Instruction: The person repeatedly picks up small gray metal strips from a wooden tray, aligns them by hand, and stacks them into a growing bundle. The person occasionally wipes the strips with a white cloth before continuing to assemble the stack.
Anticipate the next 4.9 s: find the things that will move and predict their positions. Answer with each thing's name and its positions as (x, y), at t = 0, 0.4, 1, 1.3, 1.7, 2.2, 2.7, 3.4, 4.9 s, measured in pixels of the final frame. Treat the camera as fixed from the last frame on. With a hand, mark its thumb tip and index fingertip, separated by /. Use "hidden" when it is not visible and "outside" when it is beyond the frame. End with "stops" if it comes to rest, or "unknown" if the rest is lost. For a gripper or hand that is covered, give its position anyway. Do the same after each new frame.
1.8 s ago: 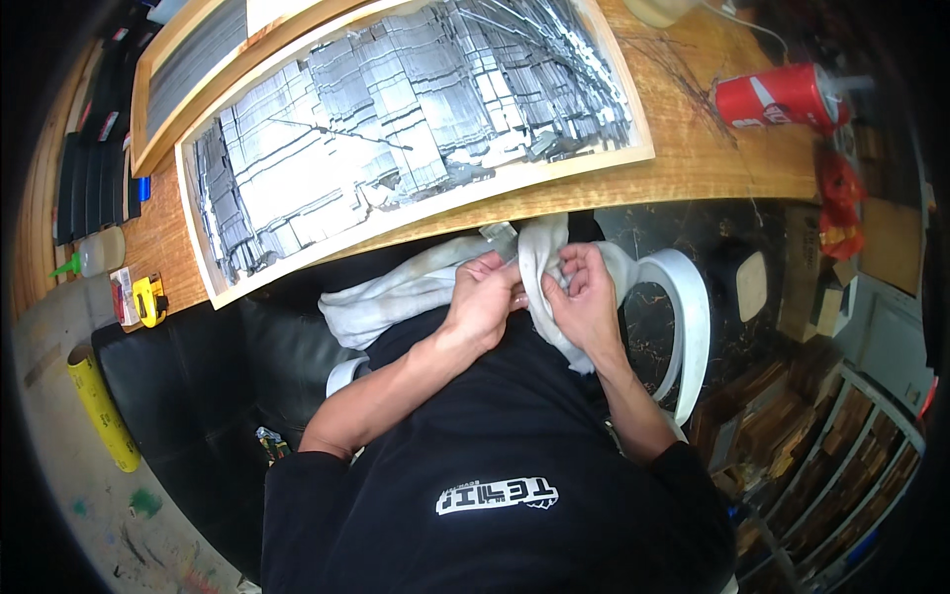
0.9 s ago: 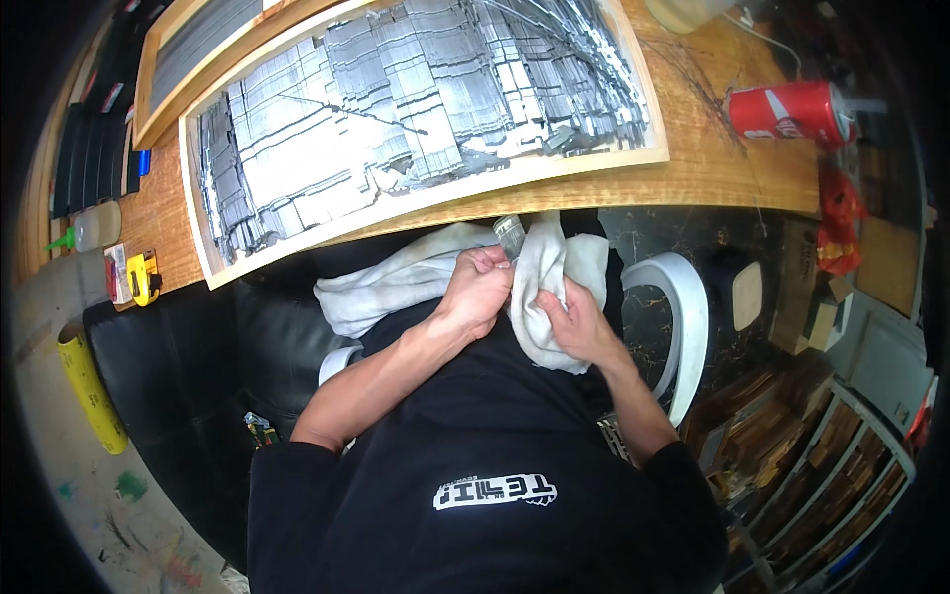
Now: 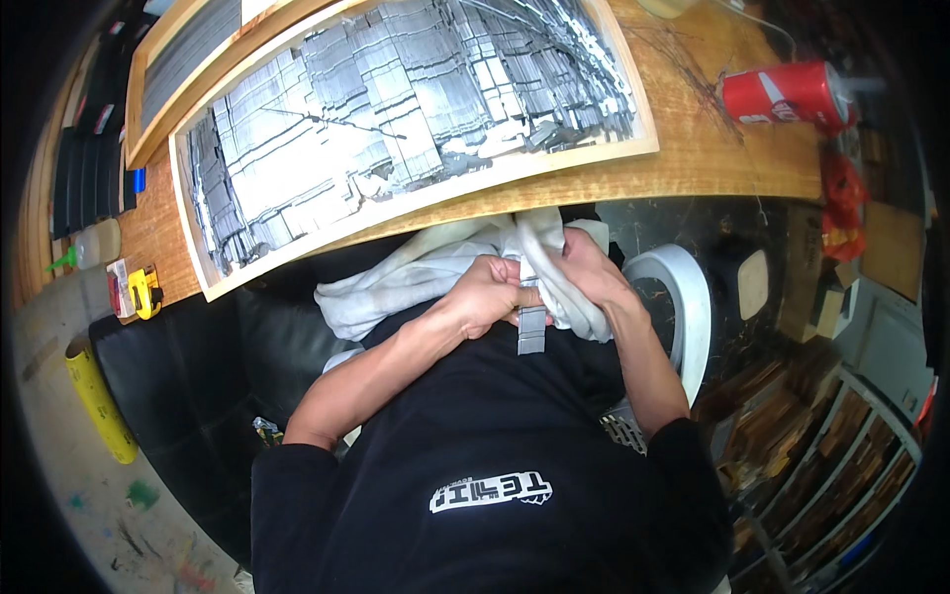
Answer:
wide bundle of gray metal strips: (530, 312) (535, 302) (539, 325) (537, 324) (530, 320) (509, 289) (501, 285) (485, 235) (422, 305)
white cloth: (482, 249) (480, 251) (475, 253) (469, 252) (455, 257) (386, 269) stops
left hand: (548, 299)/(551, 295) (554, 297)/(555, 296) (542, 291)/(549, 292) (541, 288)/(546, 292) (539, 290)/(546, 288) (519, 275)/(526, 274) (501, 262)/(517, 255) (484, 229)/(523, 199) (441, 310)/(439, 289)
right hand: (522, 257)/(524, 261) (585, 212)/(563, 222) (527, 255)/(528, 256) (529, 251)/(531, 253) (531, 245)/(532, 251) (606, 261)/(621, 243) (504, 370)/(499, 352) (494, 260)/(481, 205) (429, 314)/(413, 296)

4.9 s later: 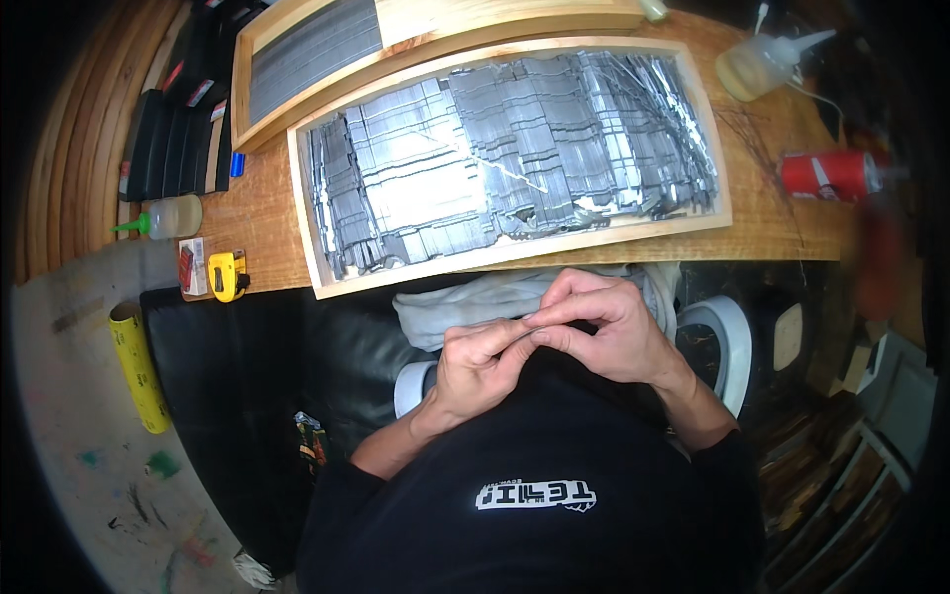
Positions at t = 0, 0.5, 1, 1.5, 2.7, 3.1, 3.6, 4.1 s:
wide bundle of gray metal strips: (528, 330) (528, 331) (527, 333) (527, 331) (531, 331) (527, 312) (607, 277) (614, 287)
left hand: (539, 335)/(541, 317) (538, 334)/(541, 315) (539, 336)/(542, 316) (538, 334)/(540, 316) (544, 333)/(548, 317) (547, 308)/(556, 293) (613, 280)/(627, 257) (608, 278)/(635, 253)
right hand: (537, 338)/(527, 321) (542, 333)/(539, 317) (542, 331)/(548, 324) (544, 328)/(551, 320) (553, 327)/(560, 318) (786, 166)/(786, 164) (642, 283)/(656, 273) (627, 283)/(631, 262)

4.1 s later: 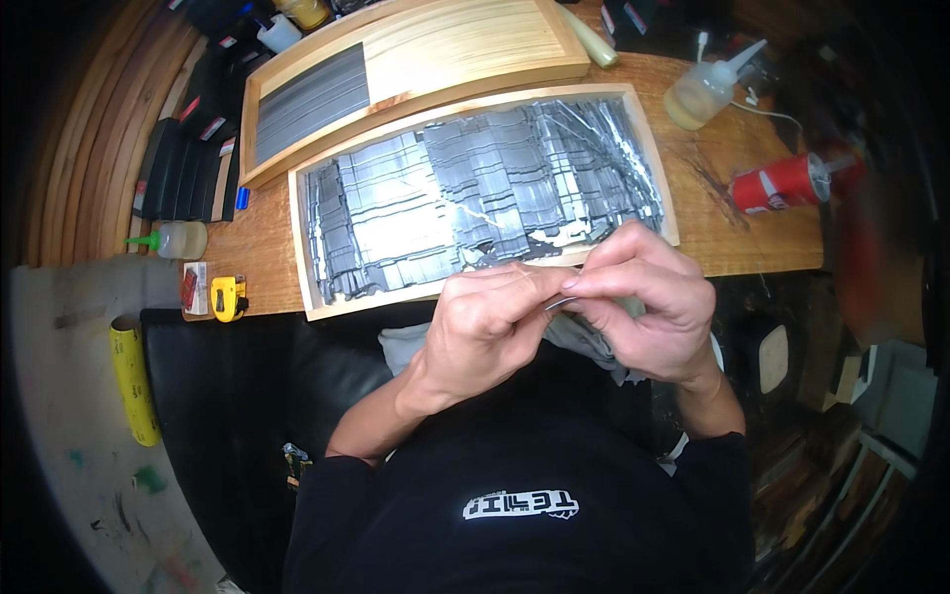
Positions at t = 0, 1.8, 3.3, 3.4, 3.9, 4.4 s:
wide bundle of gray metal strips: (558, 301) (479, 364) (489, 357) (485, 359) stops
left hand: (557, 297)/(576, 272) (499, 361)/(504, 347) (502, 362)/(502, 344) (501, 362)/(501, 343) (497, 362)/(500, 349) (495, 355)/(496, 337)
right hand: (568, 296)/(565, 275) (483, 367)/(477, 349) (493, 359)/(488, 345) (489, 362)/(480, 346) (483, 369)/(476, 354) (485, 363)/(471, 345)

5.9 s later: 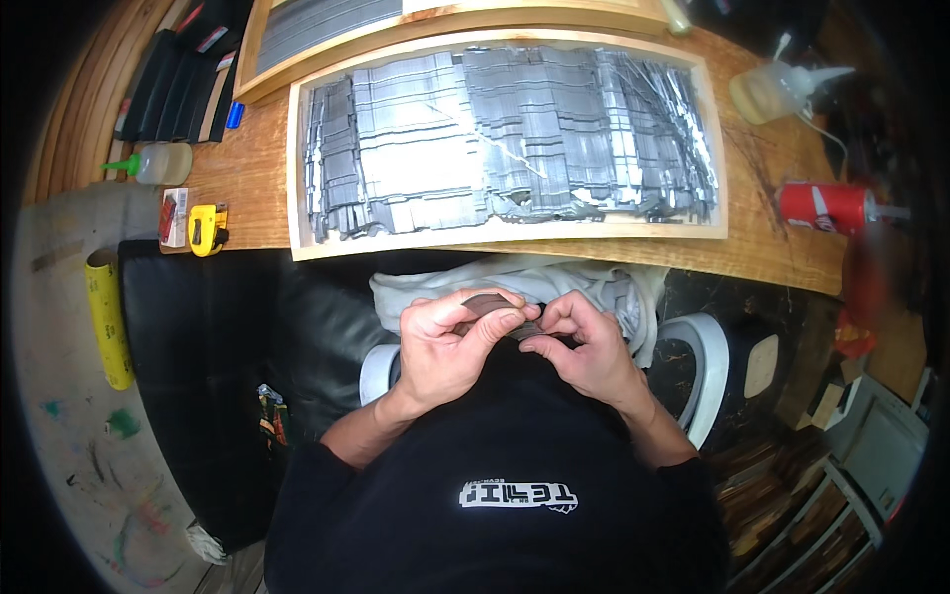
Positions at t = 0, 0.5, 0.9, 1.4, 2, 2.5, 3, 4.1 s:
wide bundle of gray metal strips: (502, 315) (676, 343) (593, 312) (572, 330) (567, 331) (556, 340) (549, 325) (451, 22)
left hand: (513, 314)/(517, 306) (603, 338)/(604, 267) (594, 271)/(608, 271) (592, 314)/(595, 309) (586, 317)/(589, 316) (570, 323)/(577, 324) (564, 302)/(571, 301) (441, 12)/outside
right hand: (528, 345)/(546, 325) (629, 326)/(649, 331) (581, 359)/(610, 361) (561, 380)/(588, 381) (586, 329)/(597, 324) (557, 297)/(546, 291) (554, 272)/(541, 275) outside

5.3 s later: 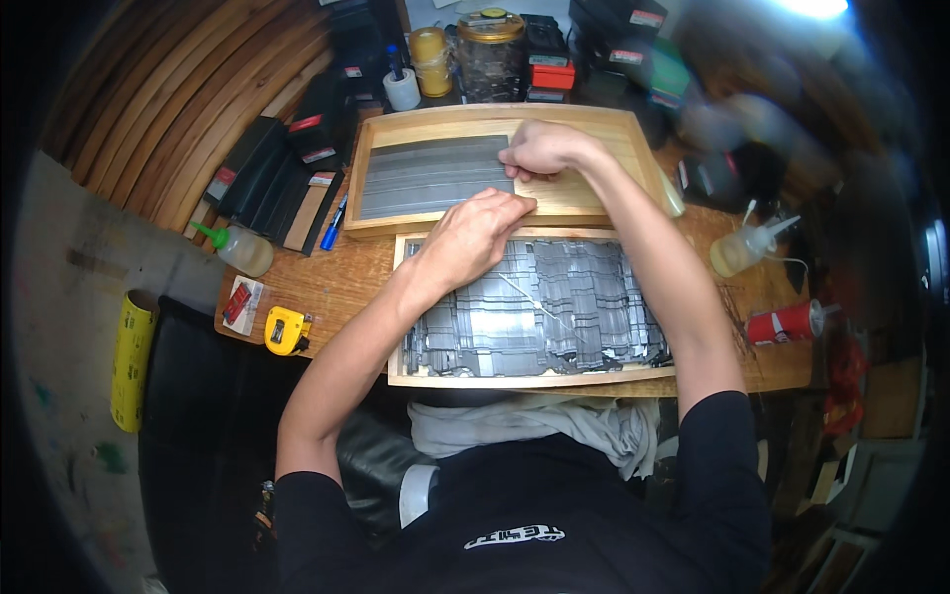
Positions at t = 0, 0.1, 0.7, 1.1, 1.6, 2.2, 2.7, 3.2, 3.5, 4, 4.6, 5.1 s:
narrow bundle of gray metal strips: hidden hidden hidden hidden hidden hidden hidden hidden hidden hidden (577, 352) (551, 337)
left hand: (522, 225)/(532, 206) (520, 222)/(531, 205) (431, 211)/(421, 196) (539, 350)/(532, 316) (526, 333)/(522, 306) (527, 334)/(522, 307) (523, 331)/(520, 308) (524, 331)/(521, 308) (524, 330)/(525, 308) (532, 327)/(531, 305) (567, 332)/(573, 319) (543, 315)/(550, 306)
right hand: (495, 154)/(511, 174) (476, 158)/(495, 172) (727, 250)/(724, 248) unknown

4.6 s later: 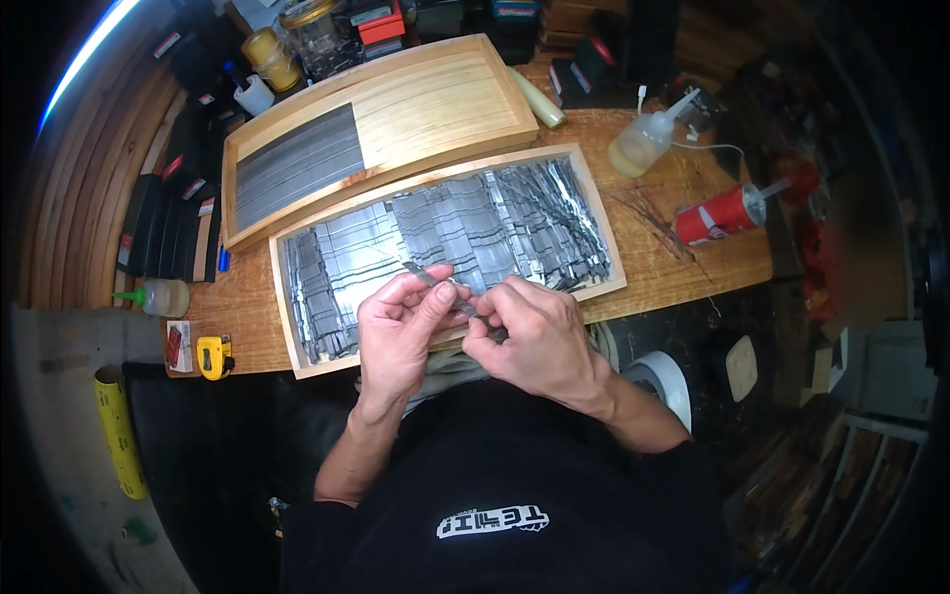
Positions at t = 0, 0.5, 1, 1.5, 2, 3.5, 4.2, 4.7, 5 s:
narrow bundle of gray metal strips: (457, 301) (429, 292) (432, 295) (434, 294) (434, 293) (439, 295) (456, 303) (432, 318) (420, 303)
left hand: (440, 284)/(448, 268) (412, 273)/(421, 260) (418, 277)/(427, 263) (421, 277)/(430, 264) (418, 272)/(428, 261) (414, 269)/(424, 258) (443, 286)/(451, 273) (411, 294)/(424, 279) (395, 277)/(408, 268)
right hand: (475, 322)/(490, 314) (523, 235)/(529, 238) (521, 233)/(536, 245) (534, 235)/(544, 236) (527, 236)/(535, 235) (533, 235)/(550, 238) (484, 331)/(502, 320) (476, 394)/(465, 375) (523, 313)/(523, 307)

